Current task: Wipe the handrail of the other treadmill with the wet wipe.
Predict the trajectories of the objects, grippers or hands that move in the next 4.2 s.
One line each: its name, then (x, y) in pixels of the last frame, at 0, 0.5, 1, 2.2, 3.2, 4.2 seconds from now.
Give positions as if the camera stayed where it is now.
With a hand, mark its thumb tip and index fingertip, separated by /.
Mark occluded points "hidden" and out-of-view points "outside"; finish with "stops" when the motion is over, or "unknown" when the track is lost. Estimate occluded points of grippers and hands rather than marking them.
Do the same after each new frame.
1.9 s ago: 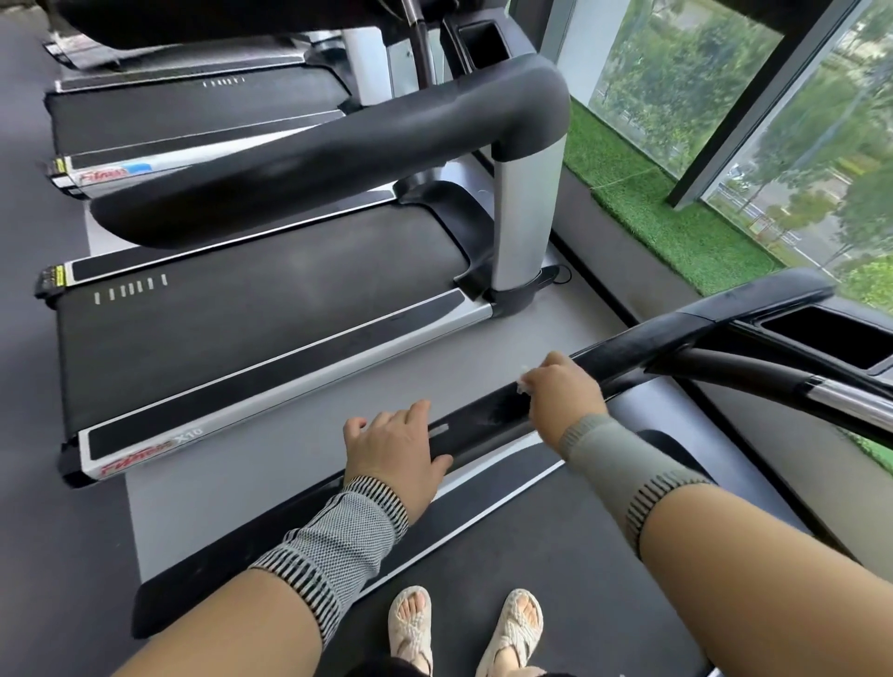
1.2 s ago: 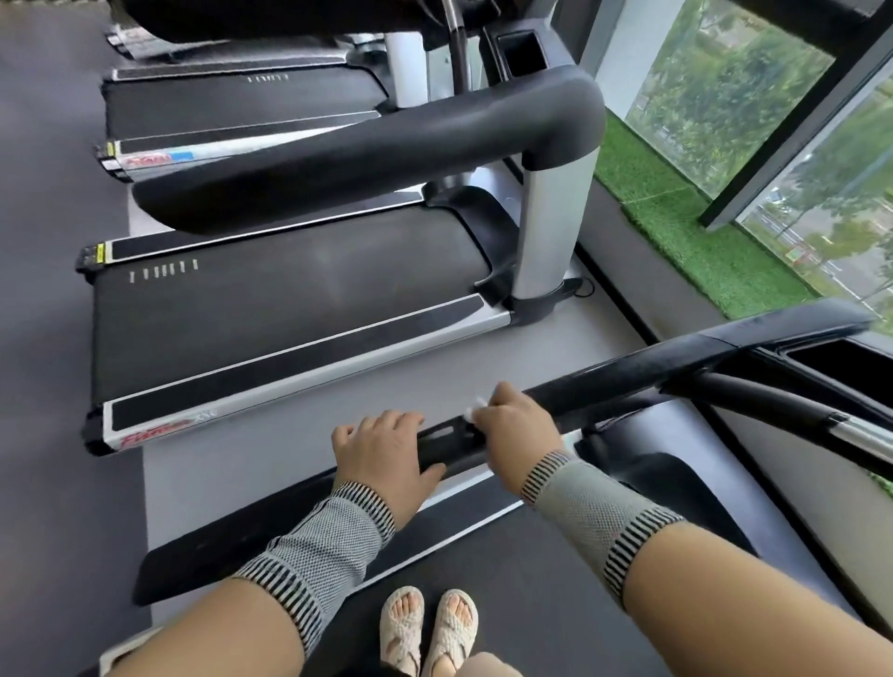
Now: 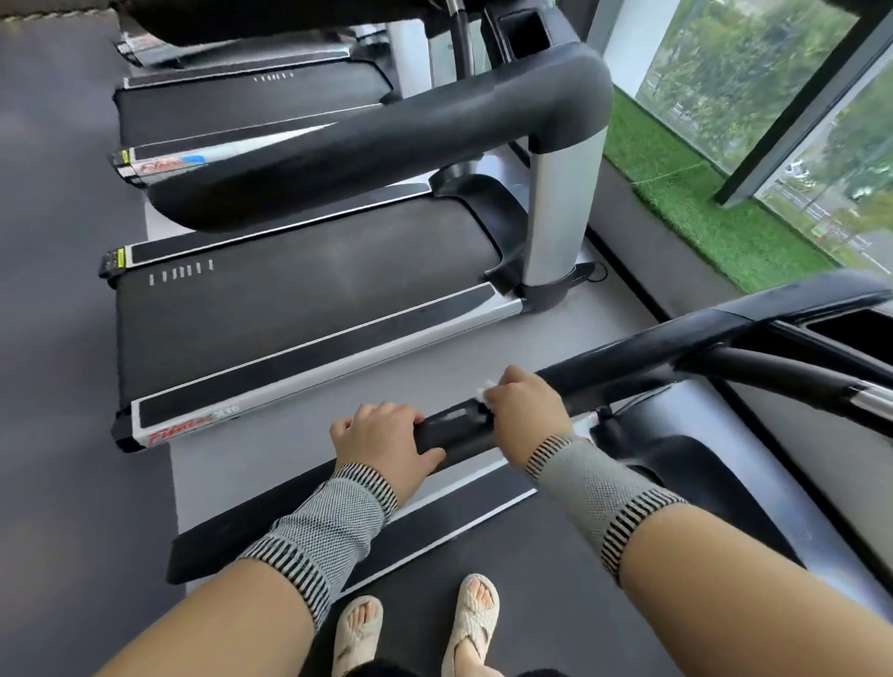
white wet wipe: (487, 394) (484, 403) (428, 427) (443, 416) (369, 450) (392, 437)
left hand: (445, 436)/(424, 412) (411, 451)/(398, 421) (408, 451)/(398, 423) (393, 458)/(387, 425) (369, 465)/(364, 438) (334, 483)/(335, 447)
right hand: (494, 405)/(484, 394) (488, 397)/(480, 391) (438, 430)/(430, 425) (453, 427)/(441, 412) (379, 468)/(374, 453) (392, 451)/(387, 434)

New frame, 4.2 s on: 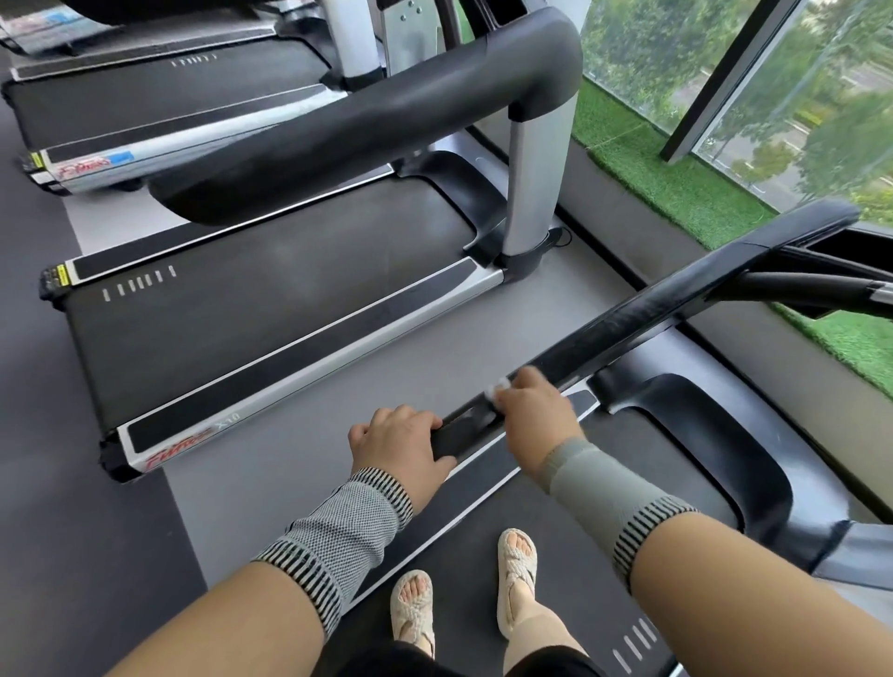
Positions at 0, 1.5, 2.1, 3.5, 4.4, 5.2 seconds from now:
white wet wipe: (498, 391) (469, 414) (409, 466) (462, 397) (384, 488) (310, 536)
left hand: (457, 441)/(442, 410) (452, 449)/(435, 422) (415, 471)/(403, 454) (364, 520)/(354, 482) (375, 510)/(366, 467) (298, 531)/(313, 496)
right hand: (503, 403)/(490, 391) (479, 404)/(477, 400) (411, 448)/(419, 450) (468, 386)/(470, 374) (390, 469)/(391, 473) (315, 532)/(313, 532)

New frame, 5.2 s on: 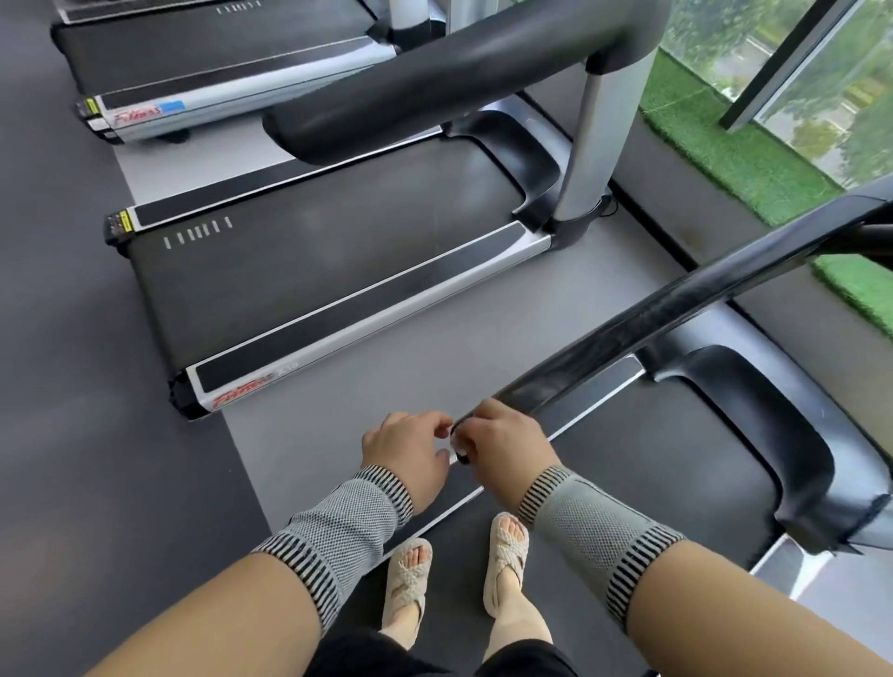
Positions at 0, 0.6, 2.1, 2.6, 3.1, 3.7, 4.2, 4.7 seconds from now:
white wet wipe: (458, 440) (524, 395) (675, 358) (663, 357) (713, 347) (743, 384) (768, 384) (820, 350)
left hand: (448, 435)/(453, 408) (521, 417)/(513, 397) (672, 315)/(671, 319) (648, 318)/(641, 324) (618, 282)/(614, 305) (766, 339)/(749, 333) (748, 354)/(750, 352) (752, 325)/(758, 336)
right hand: (464, 436)/(459, 437) (528, 386)/(537, 391) (685, 353)/(683, 357) (697, 348)/(692, 360) (775, 339)/(760, 339) (764, 354)/(743, 351) (776, 376)/(788, 377) (875, 323)/(825, 325)

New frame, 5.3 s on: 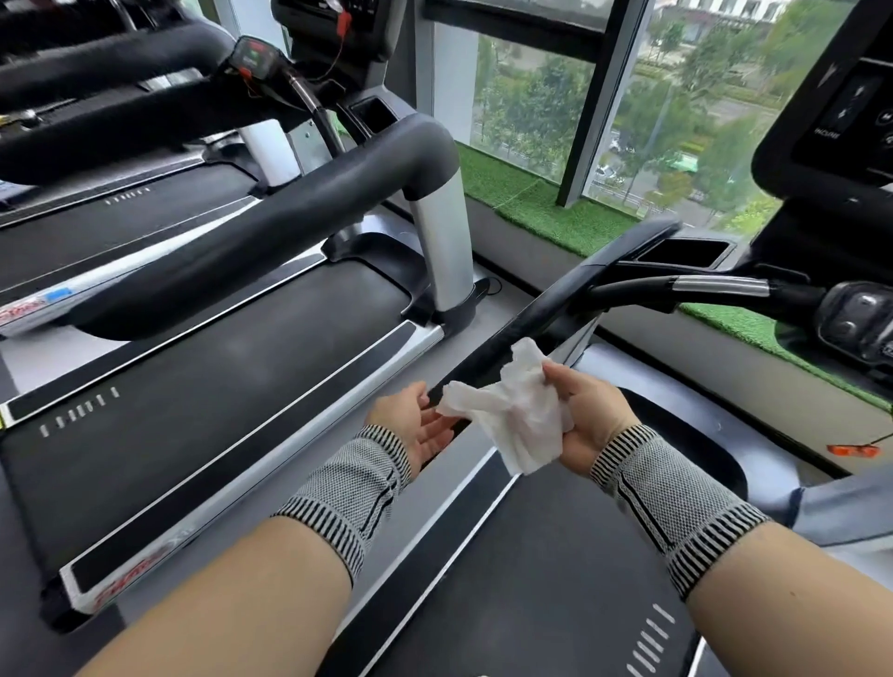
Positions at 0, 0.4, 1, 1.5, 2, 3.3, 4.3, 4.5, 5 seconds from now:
white wet wipe: (516, 409) (518, 406) (542, 383) (560, 309) (582, 268) (550, 298) (492, 350) (478, 361) (433, 405)
left hand: (426, 386)/(434, 400) (504, 361)/(512, 374) (523, 357)/(532, 355) (546, 264)/(539, 289) (569, 238)/(558, 257) (543, 283)/(528, 296) (482, 331)/(467, 345) (468, 342)/(452, 357) (423, 382)/(409, 400)
right hand: (535, 366)/(510, 375) (520, 386)/(509, 391) (558, 380)/(555, 381) (571, 317)/(562, 316) (619, 256)/(615, 253) (579, 303)/(572, 295) (518, 360)/(511, 352) (506, 375)/(499, 365) (458, 421)/(452, 409)

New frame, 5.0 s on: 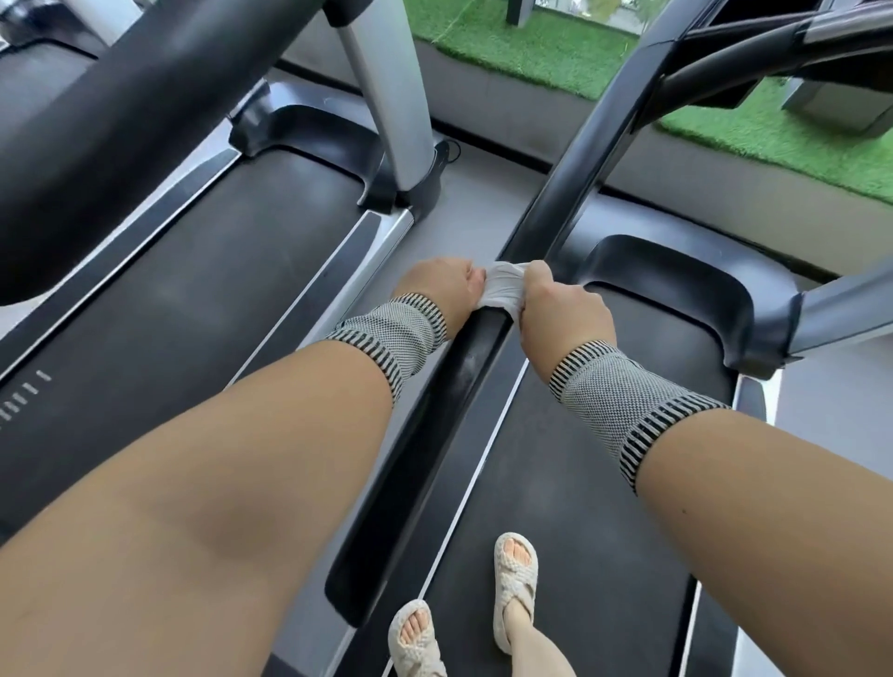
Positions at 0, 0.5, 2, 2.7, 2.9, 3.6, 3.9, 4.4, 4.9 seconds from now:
white wet wipe: (502, 288) (464, 357) (352, 598) (342, 626) (350, 562) (352, 659) outside (323, 638) (351, 659)
left hand: (477, 260)/(462, 291) (439, 326)/(424, 356) (326, 532)/(308, 569) (289, 552)/(247, 592) (296, 515)/(291, 501) (321, 632)/(315, 633) (307, 670)/outside (269, 653)/(303, 642) outside/(298, 675)
right hand: (546, 301)/(535, 287) (506, 378)/(496, 359) (400, 615)/(390, 611) (419, 625)/(431, 651) (424, 563)/(421, 568) (393, 668)/outside outside (357, 619)/(353, 600) (397, 668)/(389, 636)

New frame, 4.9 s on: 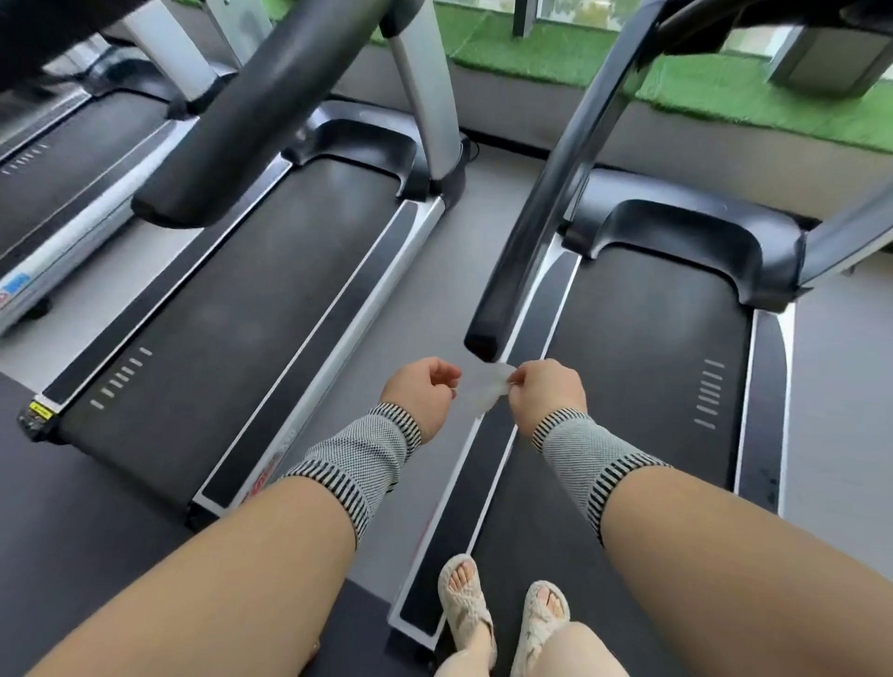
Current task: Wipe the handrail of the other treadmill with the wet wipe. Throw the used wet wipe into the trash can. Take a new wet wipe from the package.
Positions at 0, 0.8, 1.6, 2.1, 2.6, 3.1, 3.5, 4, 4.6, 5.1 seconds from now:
white wet wipe: (487, 387) (617, 452) (649, 629) outside outside outside outside outside stops
left hand: (436, 392)/(460, 381) (689, 466)/(699, 468) outside outside outside outside outside outside outside outside
right hand: (520, 379)/(509, 377) (700, 465)/(696, 458) outside outside outside outside outside outside outside outside

